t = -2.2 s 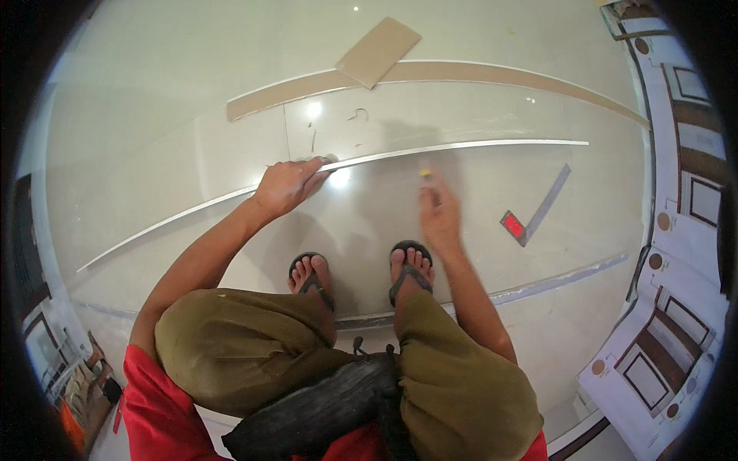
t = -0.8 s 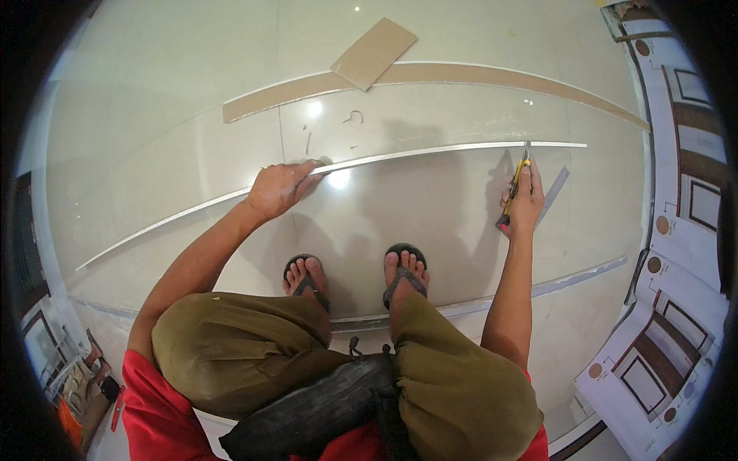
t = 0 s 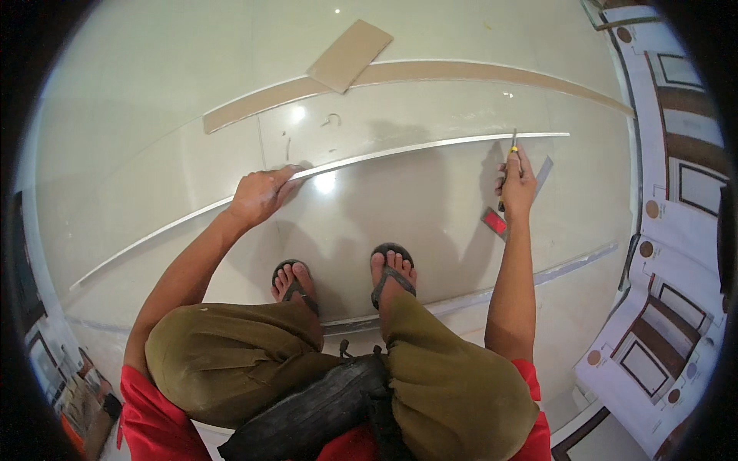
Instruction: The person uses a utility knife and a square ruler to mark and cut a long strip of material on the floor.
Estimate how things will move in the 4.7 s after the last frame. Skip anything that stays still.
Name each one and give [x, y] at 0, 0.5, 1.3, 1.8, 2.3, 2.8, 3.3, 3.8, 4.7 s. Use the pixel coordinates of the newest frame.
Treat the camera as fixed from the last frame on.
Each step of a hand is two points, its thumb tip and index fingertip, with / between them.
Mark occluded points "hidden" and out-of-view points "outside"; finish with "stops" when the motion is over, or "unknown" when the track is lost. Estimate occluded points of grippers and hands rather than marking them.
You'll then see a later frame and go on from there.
yellow and black utility knife: [512, 165] [427, 180] [435, 183] [418, 192] [398, 195] [397, 192] [441, 180] [410, 194] [383, 189]
long drywall strip: [316, 169] [291, 177] [327, 175] [331, 174] [326, 174] [318, 178] [336, 174] [368, 166] [365, 166]
left hand: [294, 182]/[296, 171] [245, 203]/[249, 188] [291, 196]/[285, 190] [290, 195]/[282, 190] [290, 195]/[281, 189] [286, 199]/[278, 192] [225, 223]/[225, 211] [290, 202]/[293, 189] [293, 201]/[293, 189]
right hand: [513, 156]/[515, 146] [418, 178]/[419, 159] [431, 183]/[433, 166] [416, 190]/[419, 170] [405, 196]/[407, 177] [397, 193]/[398, 173] [436, 183]/[435, 165] [423, 189]/[418, 172] [386, 191]/[385, 174]

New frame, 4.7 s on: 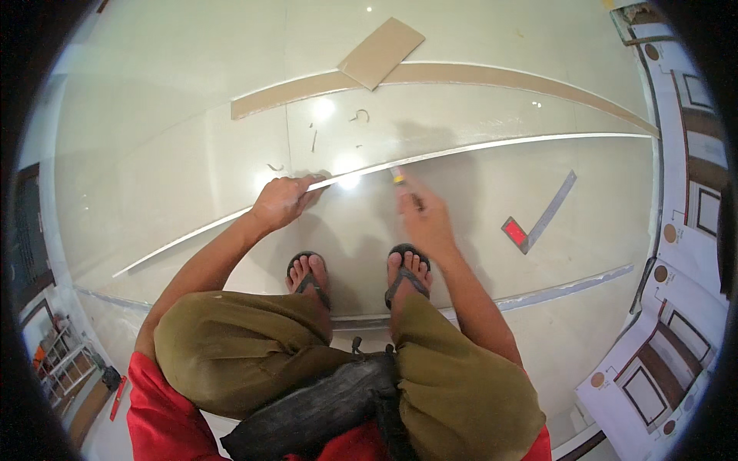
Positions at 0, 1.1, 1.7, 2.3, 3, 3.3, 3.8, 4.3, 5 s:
yellow and black utility knife: [406, 188] [453, 178] [421, 188] [409, 194] [434, 192] [469, 179] [419, 197] [455, 176] [409, 198]
long drywall strip: [390, 164] [377, 167] [378, 166] [374, 167] [386, 166] stops
left hand: [314, 192]/[316, 181] [316, 194]/[318, 179] [321, 190]/[323, 178] [298, 199]/[300, 185] [292, 203]/[299, 186] stops
right hand: [409, 190]/[409, 172] [439, 183]/[441, 166] [413, 193]/[416, 173] [400, 197]/[399, 176] [436, 188]/[438, 169] [464, 178]/[468, 161] [422, 195]/[424, 172] [438, 183]/[440, 166] [405, 197]/[402, 181]

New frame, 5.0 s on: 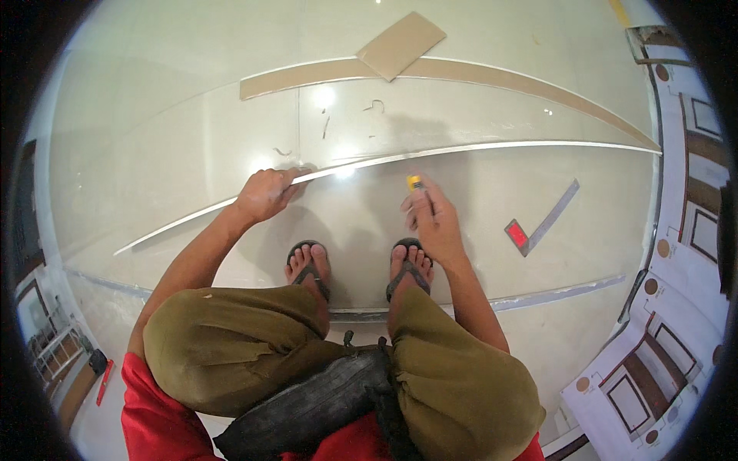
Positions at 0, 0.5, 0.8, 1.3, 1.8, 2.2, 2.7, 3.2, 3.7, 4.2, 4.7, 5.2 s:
yellow and black utility knife: [420, 191] [457, 198] [404, 203] [456, 184] [480, 199] [468, 217] [450, 215] [440, 216] [389, 212] [387, 212] [395, 208] [393, 209]
long drywall strip: [395, 157] [388, 175] [387, 175] [389, 173] [391, 163] [385, 162] [391, 156] stops
left hand: [297, 187]/[303, 172] [283, 208]/[297, 182] [283, 209]/[299, 181] [279, 210]/[295, 182] [280, 196]/[315, 171] [291, 206]/[314, 169] [334, 193]/[330, 172] [367, 188]/[356, 182] [380, 181]/[361, 192] [382, 180]/[364, 190] [385, 182]/[370, 184] [381, 180]/[372, 182]
right hand: [416, 190]/[413, 173] [436, 196]/[444, 192] [401, 202]/[405, 186] [438, 172]/[435, 173] [470, 178]/[471, 185] [458, 202]/[460, 205] [449, 206]/[444, 205] [441, 207]/[435, 210] [384, 206]/[382, 208] [382, 209]/[382, 210] [390, 208]/[393, 209] [387, 209]/[395, 209]

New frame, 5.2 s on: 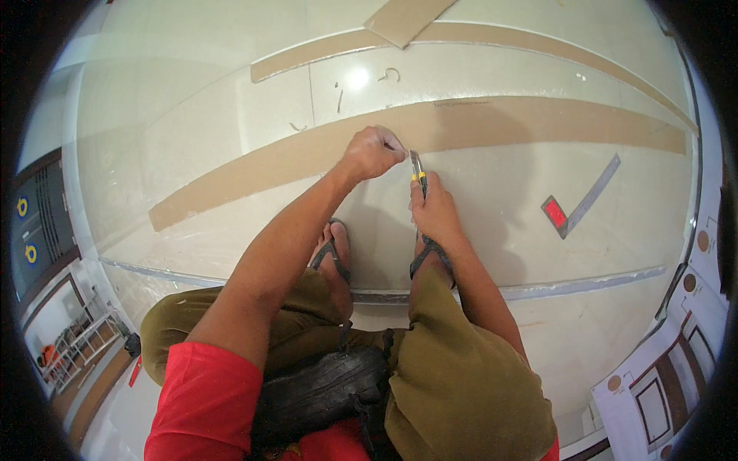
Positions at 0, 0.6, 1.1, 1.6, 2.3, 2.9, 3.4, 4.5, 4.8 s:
yellow and black utility knife: [420, 184] [404, 191] [419, 182] [411, 185] [411, 182] [467, 179] [483, 201] [506, 155] [513, 131]
long drywall strip: [409, 126] [409, 126] [409, 126] [409, 126] [409, 126] [409, 126] [400, 131] [403, 144] [397, 141]
long thin paper sliver: [404, 156] [403, 156] [403, 156] [403, 155] [402, 154] [378, 104] [354, 60] stops
left hand: [404, 154]/[395, 157] [402, 156]/[396, 155] [402, 156]/[394, 156] [402, 156]/[395, 158] [402, 154]/[397, 157] [353, 124]/[352, 73] [286, 199]/[281, 152] [275, 205]/[279, 161] [275, 202]/[279, 167]
right hand: [413, 185]/[422, 185] [399, 187]/[406, 185] [414, 185]/[424, 181] [402, 188]/[414, 182] [404, 186]/[415, 180] [461, 170]/[457, 179] [473, 194]/[472, 193] [496, 157]/[510, 135] [500, 141]/[511, 127]

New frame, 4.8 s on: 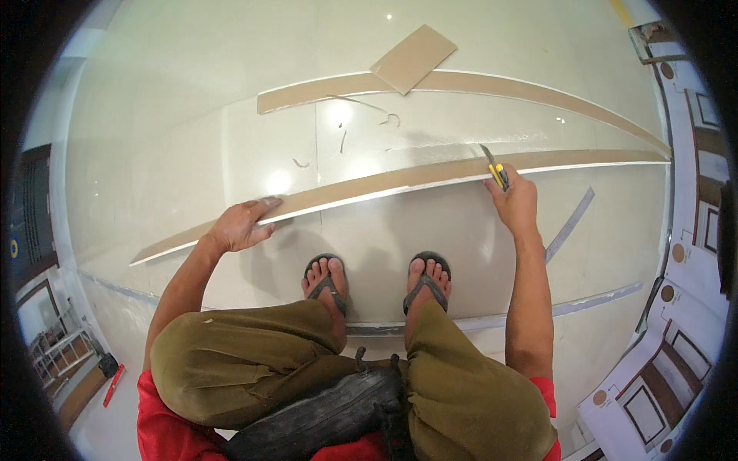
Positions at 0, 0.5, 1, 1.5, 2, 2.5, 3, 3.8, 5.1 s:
yellow and black utility knife: [498, 173] [506, 206] [457, 211] [464, 208] [453, 185] [468, 188] [462, 181] [449, 191] [443, 195]
long drywall strip: [394, 182] [395, 170] [390, 176] [393, 203] [387, 190] [385, 170] [383, 166] [381, 172] [379, 173]
left hand: [273, 235]/[278, 200] [274, 195]/[256, 205] [274, 202]/[255, 224] [294, 226]/[285, 256] [296, 226]/[297, 210] [293, 210]/[291, 196] stops
right hand: [487, 183]/[497, 169] [489, 190]/[494, 189] [430, 206]/[438, 209] [447, 186]/[444, 199] [437, 170]/[435, 181] [468, 173]/[463, 172] [463, 166]/[456, 173] [452, 175]/[444, 186] [442, 181]/[434, 190]

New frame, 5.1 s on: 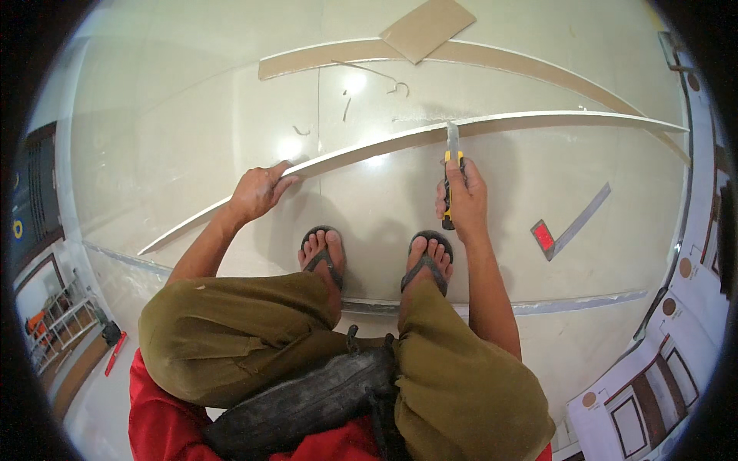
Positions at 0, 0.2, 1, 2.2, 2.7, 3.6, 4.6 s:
yellow and black utility knife: [452, 173] [448, 168] [446, 175] [452, 162] [441, 166] [465, 154] [443, 173]
right hand: [451, 157]/[443, 166] [450, 155]/[442, 166] [446, 164]/[439, 175] [452, 143]/[443, 157] [440, 145]/[434, 169] [444, 136]/[446, 142] [446, 153]/[439, 159]

